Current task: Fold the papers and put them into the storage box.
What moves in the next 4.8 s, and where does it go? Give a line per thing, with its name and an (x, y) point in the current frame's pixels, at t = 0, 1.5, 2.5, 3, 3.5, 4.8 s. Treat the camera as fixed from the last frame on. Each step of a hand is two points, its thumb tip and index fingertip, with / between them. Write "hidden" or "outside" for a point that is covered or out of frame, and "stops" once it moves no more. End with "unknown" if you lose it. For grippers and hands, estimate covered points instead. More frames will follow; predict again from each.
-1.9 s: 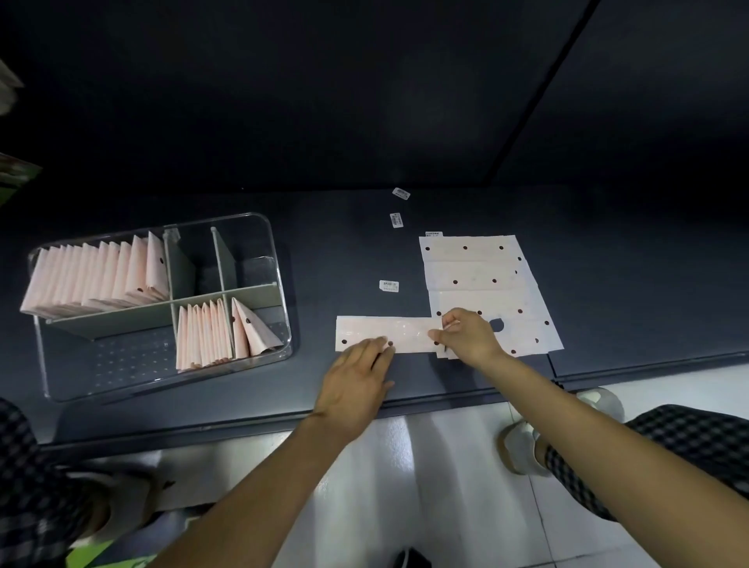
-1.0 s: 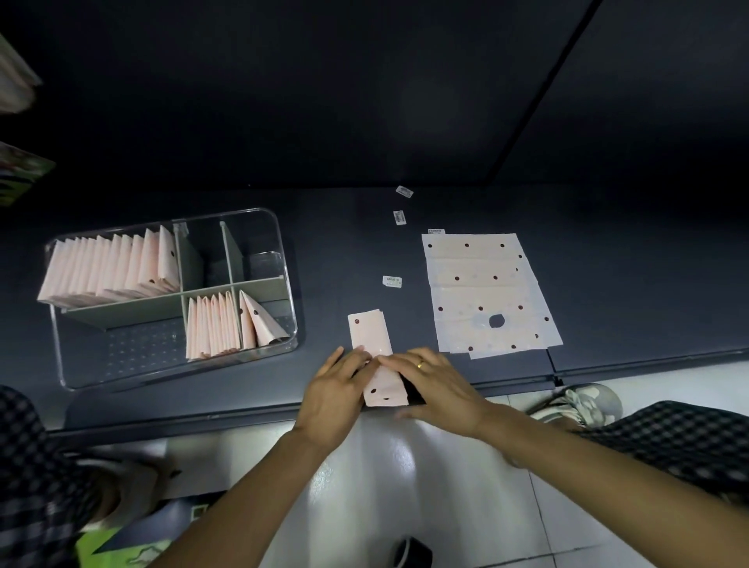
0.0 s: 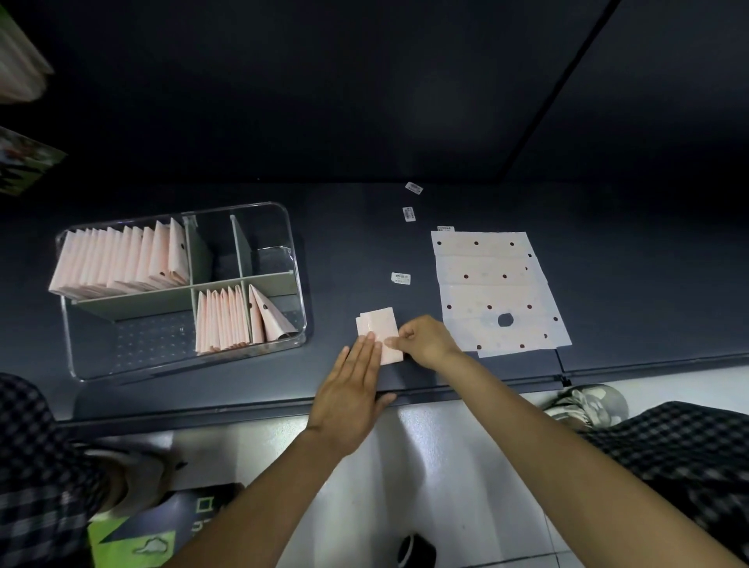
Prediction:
pink dotted paper: (379, 335) (358, 336) (264, 321) hidden hidden hidden
pink dotted paper: (497, 292) (497, 292) (497, 292) (493, 288) (457, 324) (411, 321)
left hand: (396, 391)/(376, 341) (343, 335)/(337, 329) (254, 313)/(262, 307) (354, 348)/(357, 341) (405, 375)/(416, 322) (411, 418)/(397, 361)
right hand: (385, 339)/(404, 351) (361, 324)/(359, 309) (272, 312)/(272, 322) (461, 343)/(468, 335) (421, 358)/(424, 361) (445, 297)/(459, 304)

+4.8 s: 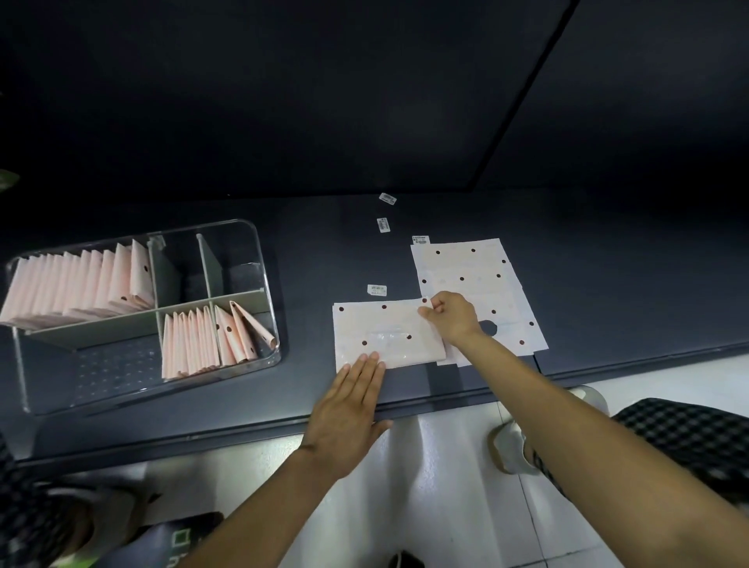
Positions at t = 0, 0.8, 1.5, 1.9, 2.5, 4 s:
pink dotted paper: (389, 334) (390, 334) (387, 336) (386, 343) (387, 338) (364, 375)
left hand: (392, 433)/(375, 375) (385, 412)/(372, 351) (359, 378)/(356, 344) (349, 349)/(351, 349) (404, 374)/(391, 323) (359, 419)/(369, 384)
right hand: (422, 307)/(436, 314) (422, 396)/(427, 362) (417, 363)/(421, 364) (423, 372)/(420, 356) (425, 329)/(437, 342) (377, 431)/(372, 397)

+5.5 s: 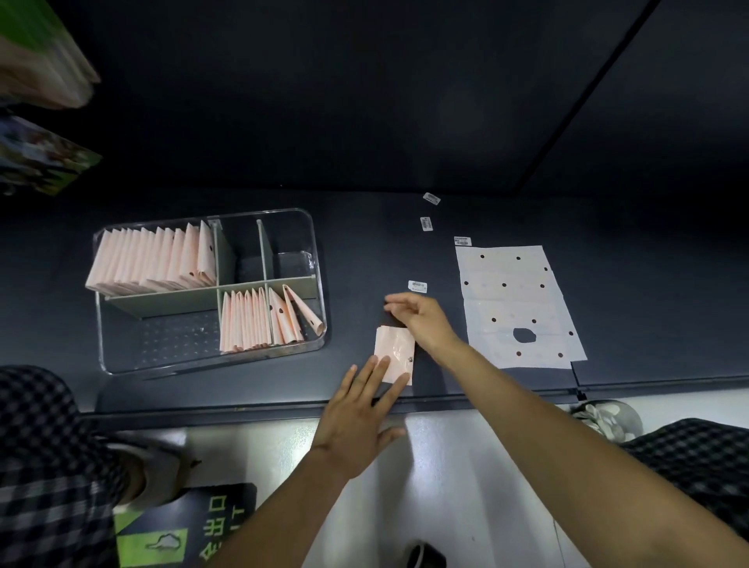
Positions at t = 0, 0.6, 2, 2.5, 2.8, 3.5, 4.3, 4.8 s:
pink dotted paper: (394, 354) (388, 365) (290, 314) hidden hidden hidden hidden hidden
pink dotted paper: (518, 305) (518, 305) (518, 305) (507, 301) (458, 338) (433, 345) stops
left hand: (408, 423)/(405, 369) (372, 372)/(366, 345) (282, 323)/(286, 316) (388, 385)/(398, 364) (418, 382)/(422, 346) (402, 345)/(381, 332) (434, 416)/(426, 358) (413, 418)/(412, 360)
right hand: (392, 309)/(387, 302) (392, 355)/(399, 350) (376, 322)/(380, 310) (479, 344)/(481, 347) (417, 367)/(422, 372) (436, 315)/(443, 318) (426, 327)/(430, 307) (473, 402)/(479, 373)

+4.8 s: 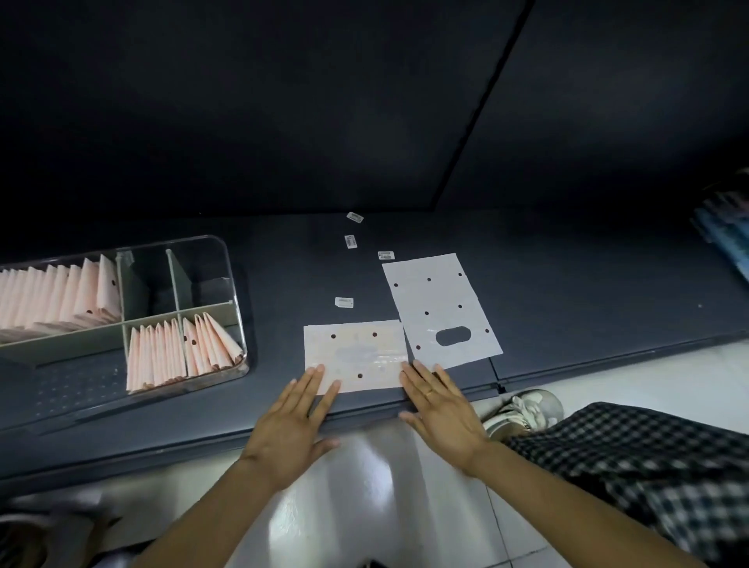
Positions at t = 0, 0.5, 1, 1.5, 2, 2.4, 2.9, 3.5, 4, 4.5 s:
pink dotted paper: (356, 356) (355, 355) (356, 358) (357, 354) (360, 355) (352, 355) (347, 356) (352, 378) (348, 382) (344, 370)
left hand: (343, 433)/(337, 375) (338, 417)/(330, 388) (317, 362)/(312, 360) (314, 334)/(307, 345) (364, 381)/(358, 347) (367, 400)/(349, 349) (352, 402)/(333, 349) (351, 435)/(339, 394) (333, 434)/(344, 404) (323, 382)/(315, 381)
right hand: (401, 409)/(407, 380) (391, 389)/(388, 388) (393, 373)/(397, 371) (398, 343)/(409, 363) (397, 338)/(401, 355) (407, 330)/(409, 329) (374, 374)/(386, 337) (375, 394)/(389, 400) (381, 425)/(353, 390) (359, 375)/(369, 385)

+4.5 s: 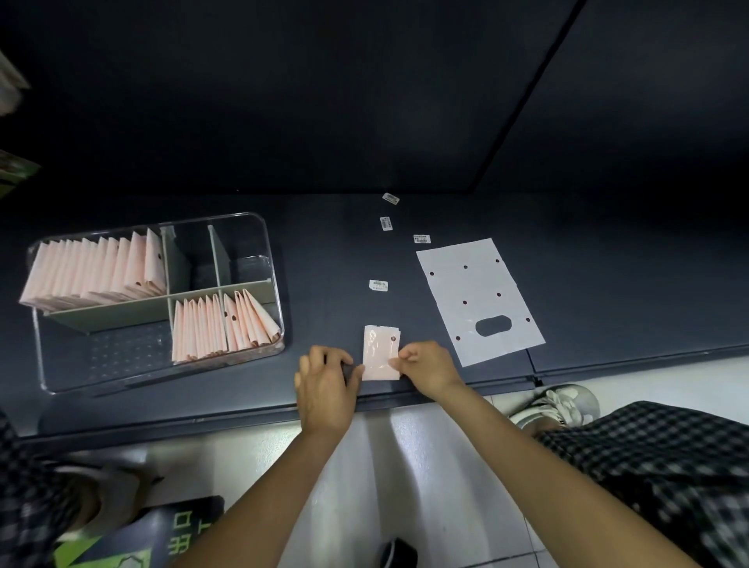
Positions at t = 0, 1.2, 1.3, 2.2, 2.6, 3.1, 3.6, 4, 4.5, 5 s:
pink dotted paper: (380, 354) (375, 368) (375, 366) (252, 301) (249, 314) hidden hidden hidden hidden hidden
pink dotted paper: (479, 301) (479, 301) (479, 301) (479, 301) (479, 301) (478, 296) (475, 303) (429, 340) (400, 343) (390, 342)
left hand: (356, 364)/(348, 363) (355, 411)/(349, 388) (335, 369)/(328, 358) (251, 344)/(243, 340) (237, 328)/(239, 319) (294, 327)/(292, 319) (385, 368)/(371, 365) (394, 375)/(406, 349) (362, 336)/(349, 357) (385, 388)/(385, 351)
right hand: (392, 359)/(401, 369) (374, 353)/(373, 347) (378, 353)/(376, 350) (268, 303)/(270, 295) (269, 314)/(271, 314) (442, 331)/(450, 311) (457, 337)/(457, 339) (399, 360)/(401, 367) (440, 336)/(440, 333) (416, 308)/(415, 312)

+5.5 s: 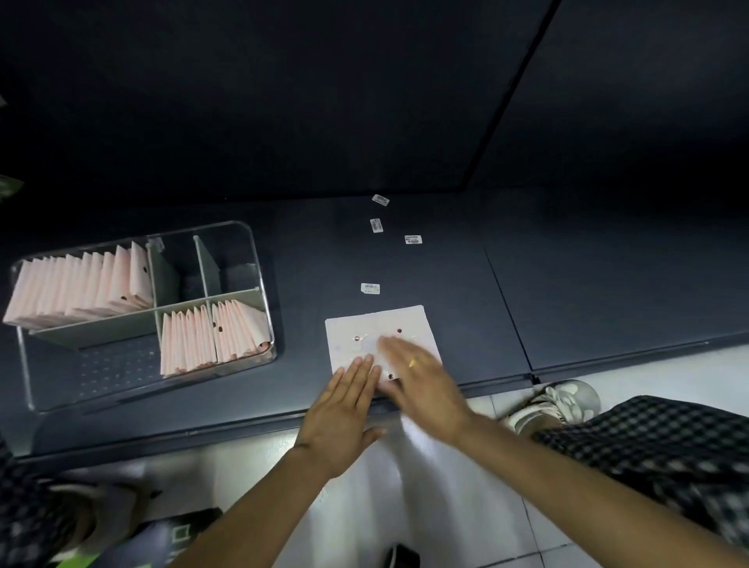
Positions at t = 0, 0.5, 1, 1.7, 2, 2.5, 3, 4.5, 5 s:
pink dotted paper: (382, 344) (383, 349) (380, 346) (388, 351) (392, 352) (387, 350) (376, 359) (355, 354) (352, 359)
left hand: (389, 420)/(376, 361) (348, 430)/(348, 369) (358, 407)/(347, 378) (345, 343)/(345, 340) (361, 351)/(360, 324) (393, 396)/(386, 347) (383, 407)/(373, 360) (351, 379)/(340, 363) (376, 428)/(366, 368)
right hand: (379, 376)/(383, 342) (428, 414)/(436, 372) (410, 371)/(417, 378) (423, 340)/(431, 348) (429, 346)/(430, 355) (377, 372)/(374, 336) (418, 366)/(420, 363) (361, 362)/(378, 365) (353, 341)/(345, 345)

